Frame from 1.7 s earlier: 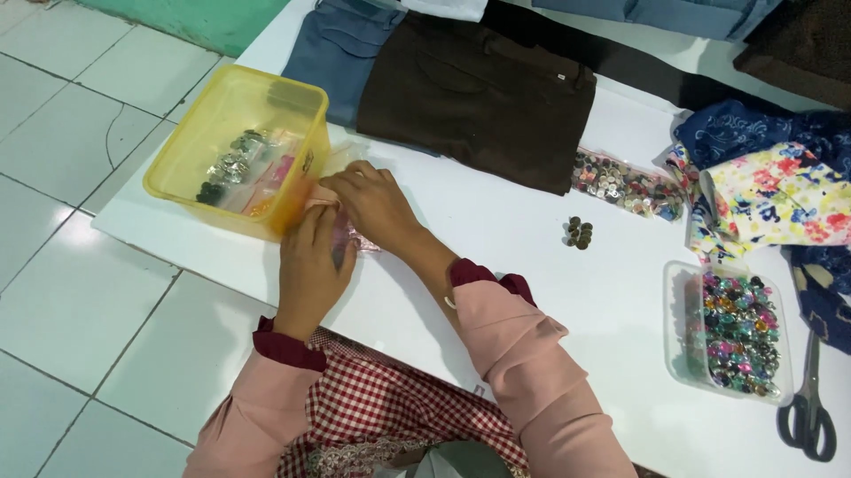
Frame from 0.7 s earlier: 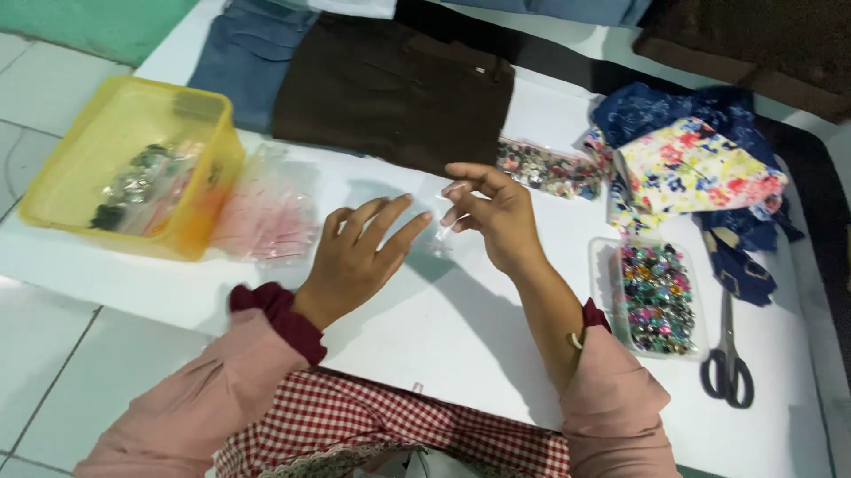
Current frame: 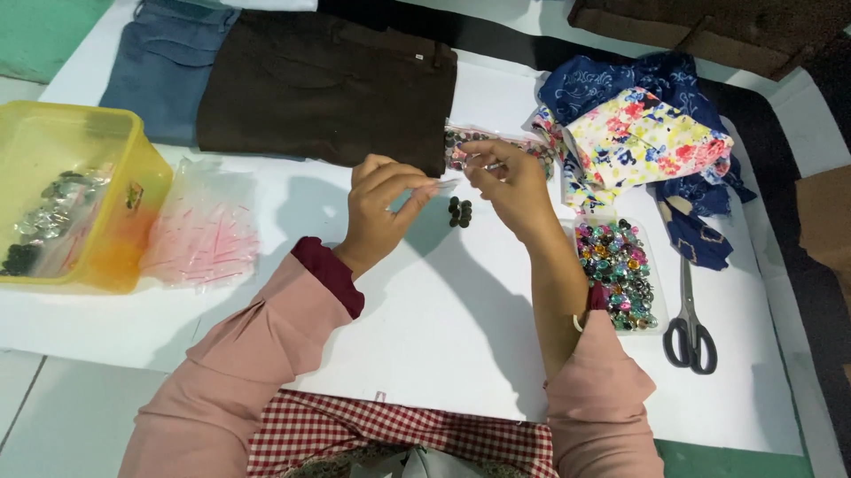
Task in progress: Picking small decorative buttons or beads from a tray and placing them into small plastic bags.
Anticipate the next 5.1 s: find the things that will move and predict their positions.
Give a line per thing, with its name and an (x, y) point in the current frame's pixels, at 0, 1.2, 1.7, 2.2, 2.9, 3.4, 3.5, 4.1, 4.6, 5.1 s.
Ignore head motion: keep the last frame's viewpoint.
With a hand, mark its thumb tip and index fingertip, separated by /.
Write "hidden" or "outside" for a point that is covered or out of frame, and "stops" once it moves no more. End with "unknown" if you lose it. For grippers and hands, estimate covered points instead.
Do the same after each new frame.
small clear zip bag: (443, 185) (440, 206) (424, 202) stops
left hand: (435, 184)/(435, 185) (454, 226)/(441, 181) (444, 215)/(427, 181) stops
right hand: (468, 171)/(464, 149) (449, 206)/(438, 199) (461, 192)/(459, 189) (463, 230)/(455, 220) (448, 197)/(438, 175) (470, 204)/(462, 194) (473, 217)/(464, 203) (469, 225)/(462, 217) (445, 197)/(438, 178) (453, 215)/(461, 185)

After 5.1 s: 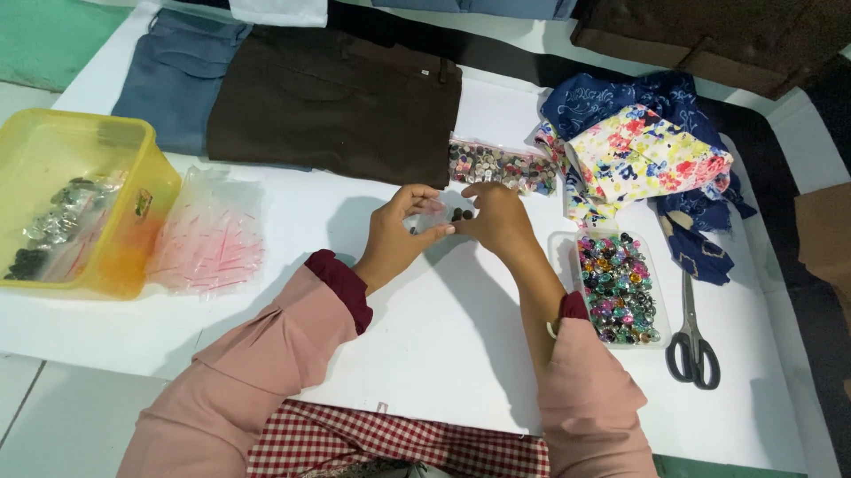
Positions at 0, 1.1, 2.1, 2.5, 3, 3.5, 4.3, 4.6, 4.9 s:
small clear zip bag: (425, 216) (428, 214) (429, 215) (427, 214) (423, 215) (428, 214) (238, 244) (75, 222) (26, 195)
bunch of dark buttons: (461, 215) hidden (461, 216) (452, 186) hidden hidden (274, 264) hidden hidden
left hand: (452, 228)/(435, 197) (453, 229)/(435, 197) (455, 225)/(435, 193) (456, 228)/(436, 195) (455, 226)/(436, 197) (433, 209)/(440, 186) (268, 255)/(259, 236) (118, 233)/(89, 210) (12, 183)/(8, 180)
right hand: (458, 227)/(466, 197) (456, 200)/(448, 187) (461, 222)/(454, 215) (456, 191)/(459, 178) (439, 200)/(437, 188) (442, 217)/(437, 208) (253, 221)/(245, 188) (107, 198)/(101, 176) (90, 184)/(71, 182)

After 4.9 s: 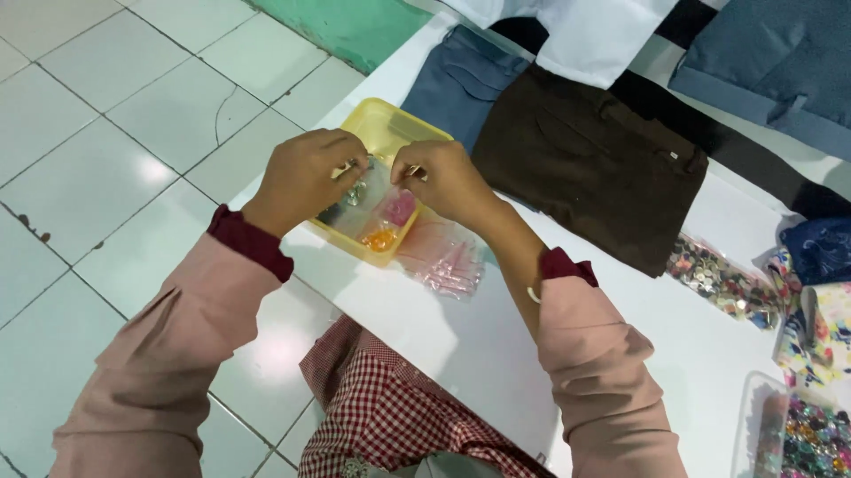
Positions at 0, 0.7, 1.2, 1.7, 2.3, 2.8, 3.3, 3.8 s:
small clear zip bag: (376, 186) (368, 174) (371, 171) (385, 169) hidden hidden hidden hidden
left hand: (357, 166)/(360, 165) (355, 172)/(345, 174) (354, 176)/(348, 174) (498, 168)/(495, 183) (749, 390)/(748, 392) (786, 452)/(794, 443) (796, 465)/(801, 442) (807, 461)/(805, 446)
right hand: (402, 183)/(395, 179) (399, 176)/(395, 178) (400, 171)/(384, 169) (512, 210)/(511, 200) (777, 438)/(783, 419) outside outside/(835, 462) outside/(828, 468)

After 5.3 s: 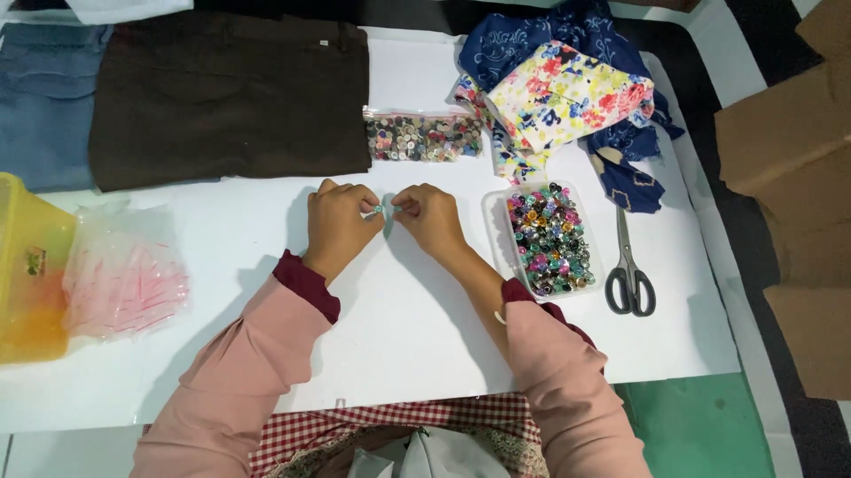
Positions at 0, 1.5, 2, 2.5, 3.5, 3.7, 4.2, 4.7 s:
teal button: hidden hidden hidden (439, 222) (394, 213) stops
left hand: (374, 215)/(373, 208) (515, 240)/(509, 234) (519, 238)/(517, 234) (397, 229)/(399, 219) (378, 225)/(381, 209) (380, 226)/(383, 207) (485, 231)/(490, 217) (526, 195)/(524, 198)
right hand: (399, 214)/(396, 201) (543, 254)/(537, 237) (538, 256)/(538, 241) (444, 232)/(443, 219) (406, 219)/(405, 211) (407, 220)/(406, 212) (539, 205)/(541, 195) (555, 214)/(549, 202)

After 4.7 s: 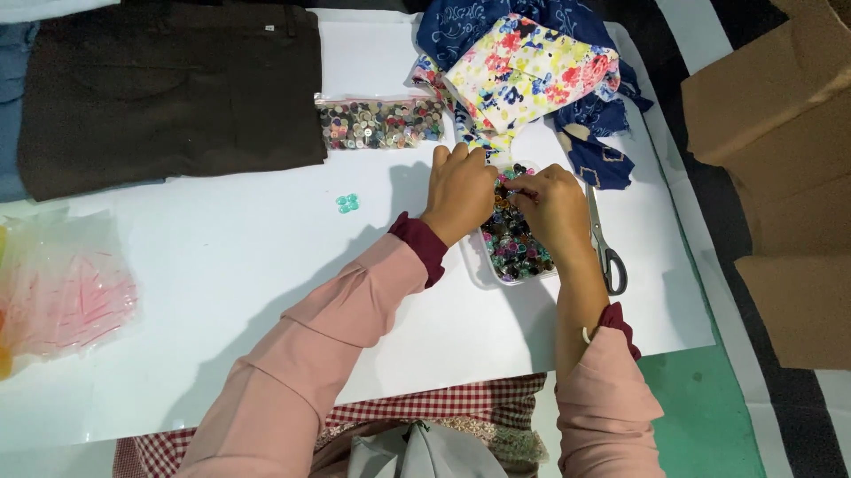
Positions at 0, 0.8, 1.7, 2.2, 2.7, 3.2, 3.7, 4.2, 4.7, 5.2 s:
teal button: hidden (494, 193) (346, 229) (345, 221) stops
left hand: (489, 180)/(487, 182) (493, 196)/(492, 188) (344, 234)/(338, 231) (342, 227)/(335, 222) (363, 231)/(360, 222) (481, 254)/(482, 246) (486, 244)/(488, 256) (480, 233)/(478, 247) (487, 236)/(487, 246) (494, 238)/(493, 232)
right hand: (519, 197)/(512, 185) (513, 202)/(515, 194) (372, 223)/(368, 213) (366, 224)/(360, 211) (388, 227)/(383, 215) (534, 248)/(525, 236) (532, 254)/(530, 247) (528, 255)/(526, 244) stops

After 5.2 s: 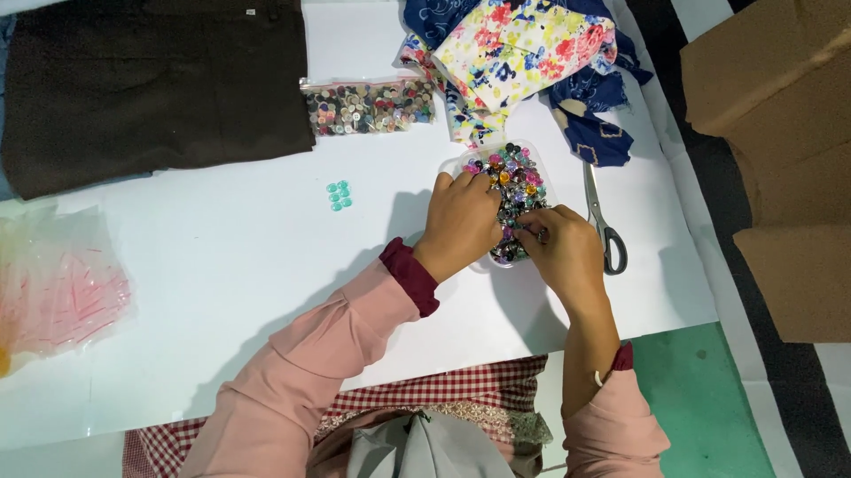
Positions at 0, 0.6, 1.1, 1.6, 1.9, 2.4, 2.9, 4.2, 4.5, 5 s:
small clear zip bag: hidden hidden hidden hidden hidden hidden (33, 317) (168, 280) (248, 248) (292, 192)
teal button: hidden (424, 214) (355, 211) stops
left hand: (489, 217)/(489, 211) (370, 227)/(367, 226) (340, 224)/(332, 215) (340, 222)/(332, 213) (336, 222)/(330, 211) (223, 259)/(209, 245) (59, 326)/outside (143, 306)/(81, 283) (246, 240)/(246, 225) (291, 187)/(283, 192)
right hand: (523, 234)/(522, 219) (425, 222)/(426, 204) (363, 215)/(365, 204) (367, 213)/(365, 203) (368, 213)/(366, 203) (285, 229)/(281, 220) (33, 279)/outside (164, 255)/(151, 238) (258, 222)/(252, 201) (284, 182)/(284, 175)

